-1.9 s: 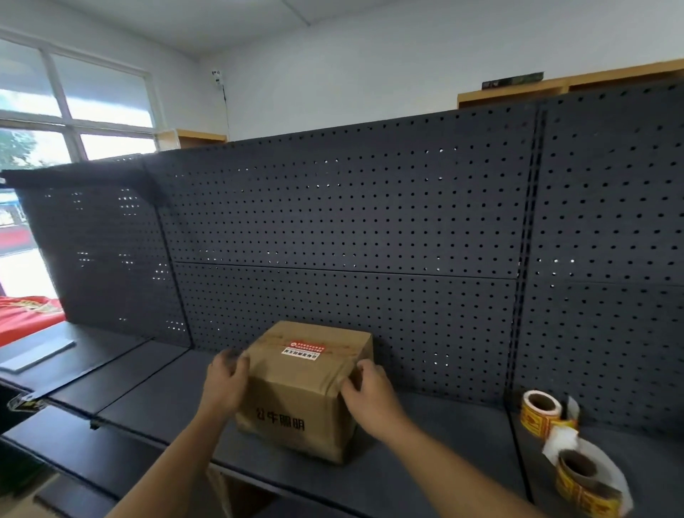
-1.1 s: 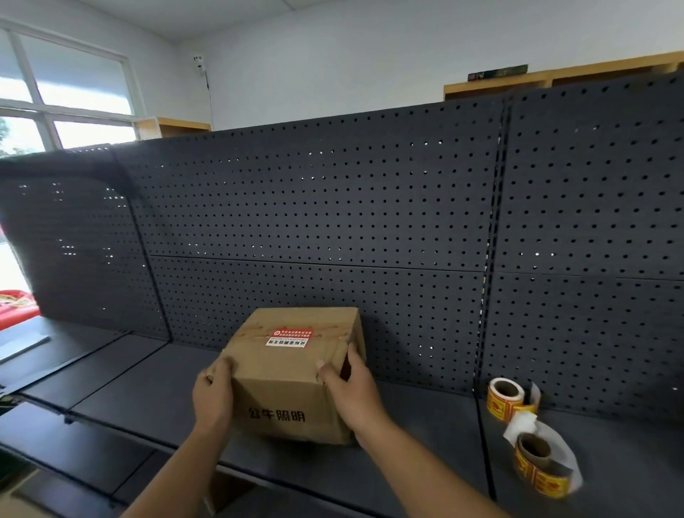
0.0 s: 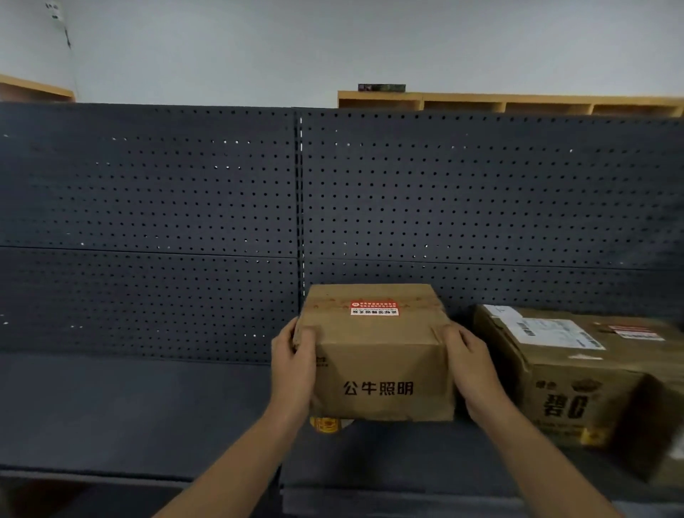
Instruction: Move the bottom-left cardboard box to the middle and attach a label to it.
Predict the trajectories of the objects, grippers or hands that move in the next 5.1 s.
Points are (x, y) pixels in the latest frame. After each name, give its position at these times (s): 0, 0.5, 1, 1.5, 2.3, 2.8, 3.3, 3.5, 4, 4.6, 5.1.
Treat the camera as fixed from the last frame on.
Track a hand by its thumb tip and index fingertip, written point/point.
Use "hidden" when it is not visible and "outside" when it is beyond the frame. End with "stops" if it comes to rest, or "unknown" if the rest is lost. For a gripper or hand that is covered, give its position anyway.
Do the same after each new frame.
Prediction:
cardboard box with black Chinese lettering: (376, 354) (425, 374) (416, 386) (415, 385) (423, 381) (420, 367) (426, 381) (425, 381) (426, 383) (434, 381) (434, 381)
yellow label roll with loose white backing: (328, 424) (328, 424) (328, 424) (328, 424) (328, 424) (328, 424) (328, 424) (328, 424) (328, 424) (330, 413) (319, 407)
left hand: (309, 322)/(302, 313) (370, 340)/(362, 327) (364, 365)/(350, 351) (368, 358)/(341, 347) (400, 366)/(370, 341) (386, 315)/(369, 331) (391, 315)/(376, 341) (390, 315)/(373, 341) (378, 320)/(379, 343) (318, 405)/(339, 404) (304, 407)/(316, 399)
right hand: (443, 322)/(428, 316) (494, 350)/(481, 342) (480, 365)/(470, 358) (477, 376)/(476, 365) (488, 350)/(484, 364) (486, 324)/(486, 340) (483, 334)/(492, 324) (483, 335)/(490, 324) (468, 327)/(470, 328) (361, 370)/(349, 360) (330, 416)/(319, 397)

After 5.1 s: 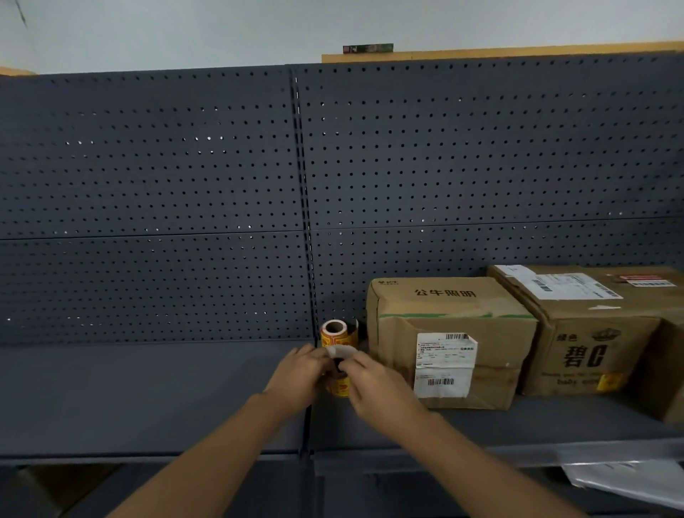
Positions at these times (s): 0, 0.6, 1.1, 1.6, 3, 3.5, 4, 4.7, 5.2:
yellow label roll with loose white backing: (338, 376) (317, 390) (323, 390) (326, 396) (317, 394) (316, 393) (321, 385) (314, 382) (318, 375)
yellow and red fragile sticker: hidden hidden hidden hidden hidden hidden (333, 384) (339, 389) (351, 387)
left hand: (324, 377)/(335, 368) (316, 375)/(315, 371) (302, 382)/(320, 370) (322, 390)/(328, 386) (324, 390)/(331, 384) (320, 385)/(327, 381) (321, 384)/(328, 377) (316, 374)/(319, 370) (311, 370)/(317, 369)
right hand: (352, 382)/(340, 366) (334, 386)/(338, 386) (349, 380)/(351, 387) (342, 388)/(340, 394) (333, 391)/(337, 380) (336, 390)/(335, 381) (337, 386)/(334, 376) (344, 395)/(348, 390) (370, 392)/(368, 388)

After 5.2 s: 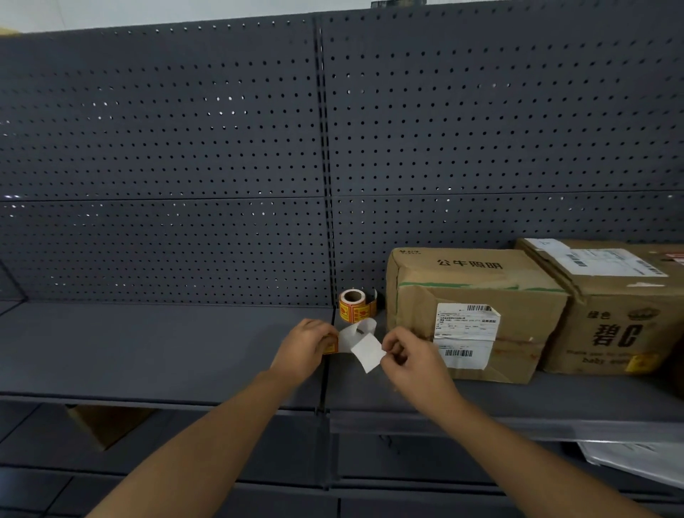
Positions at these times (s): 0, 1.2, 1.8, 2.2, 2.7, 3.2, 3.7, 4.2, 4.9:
yellow and red fragile sticker: (368, 352) (364, 307) (389, 261) (445, 258) (527, 236) (541, 252) (527, 271) (527, 276) (525, 287)
left hand: (329, 335)/(335, 335) (371, 320)/(374, 296) (386, 257)/(388, 252) (444, 251)/(439, 237) (513, 238)/(500, 232) (530, 247)/(524, 235) (515, 264)/(518, 255) (517, 272)/(519, 261) (515, 274)/(496, 260)
right hand: (387, 358)/(385, 354) (382, 298)/(381, 295) (398, 249)/(405, 248) (456, 252)/(466, 254) (546, 233)/(552, 239) (550, 252)/(565, 244) (536, 272)/(547, 267) (538, 279)/(548, 272) (523, 266)/(546, 284)

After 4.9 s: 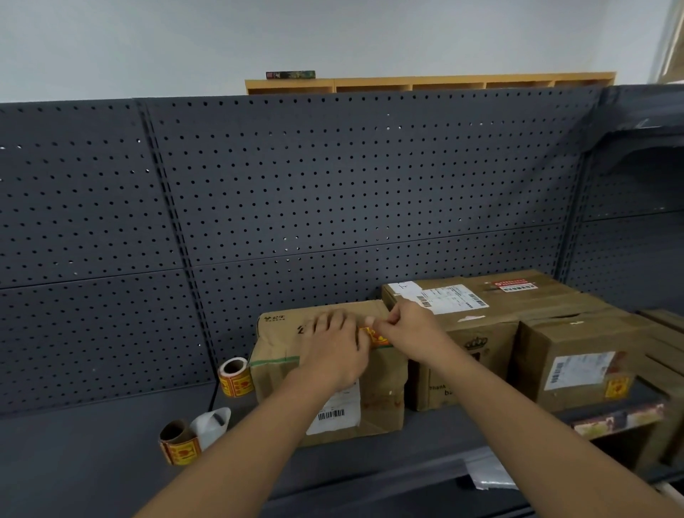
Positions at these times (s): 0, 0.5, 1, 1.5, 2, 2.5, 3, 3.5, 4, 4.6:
right hand: (368, 318)/(390, 331) (373, 319)/(388, 315) (388, 322)/(382, 326) (375, 319)/(381, 326) (387, 319)/(383, 328) (381, 329)/(384, 310) (382, 320)/(378, 325) (388, 322)/(383, 324) (382, 321)/(381, 323) (390, 326)/(388, 327)

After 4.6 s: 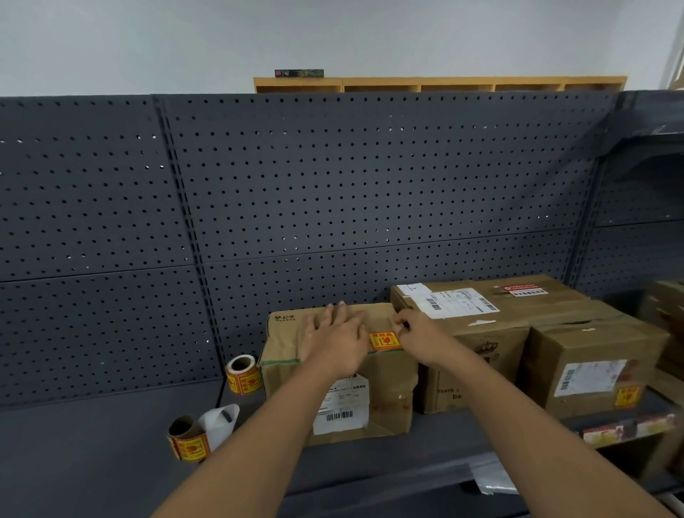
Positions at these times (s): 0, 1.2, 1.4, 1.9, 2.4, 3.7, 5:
cardboard box with black Chinese lettering: (341, 376) (331, 375) (324, 361) (346, 362) (337, 368) (337, 360) (335, 371)
left hand: (362, 324)/(362, 308) (280, 320)/(267, 309) (254, 322)/(253, 313) (263, 353)/(287, 371) (265, 321)/(302, 341) (254, 345)/(265, 333) (282, 325)/(282, 342)
right hand: (400, 327)/(397, 328) (381, 321)/(376, 334) (353, 303)/(360, 305) (289, 313)/(310, 308) (322, 308)/(323, 323) (338, 294)/(331, 295) (387, 321)/(386, 315)

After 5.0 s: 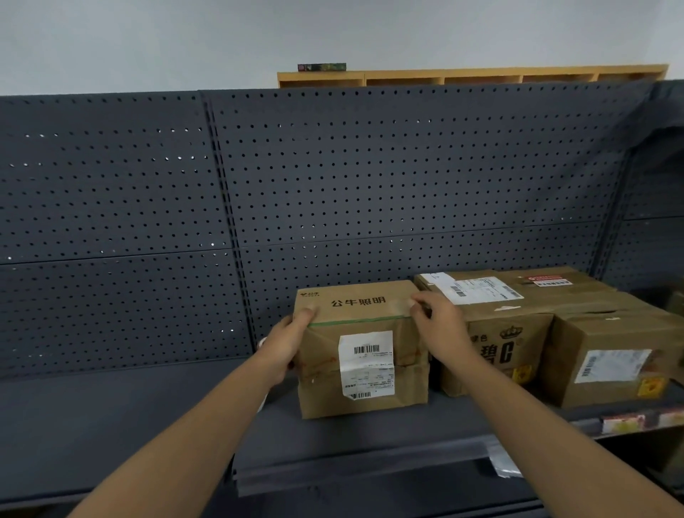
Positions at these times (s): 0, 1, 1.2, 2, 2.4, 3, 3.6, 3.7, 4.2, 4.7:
yellow label roll with loose white backing: hidden (194, 413) (191, 403) (179, 398) (190, 397) (193, 395) (188, 398) (187, 400) (186, 405) (174, 409)
yellow and red fragile sticker: hidden hidden hidden hidden hidden hidden hidden hidden (239, 393) (249, 382)
left hand: (314, 303)/(312, 320) (214, 409)/(228, 390) (211, 434)/(221, 408) (228, 396)/(232, 392) (232, 400)/(234, 393) (228, 395)/(235, 389) (227, 395)/(233, 387) (227, 394)/(233, 389) (210, 396)/(222, 386) (202, 400)/(214, 385)
right hand: (412, 303)/(411, 298) (287, 330)/(276, 328) (259, 359)/(245, 361) (234, 395)/(230, 389) (237, 389)/(238, 386) (236, 385)/(243, 384) (235, 389)/(239, 389) (235, 388)/(239, 389) (254, 391)/(255, 397) (265, 377)/(263, 388)

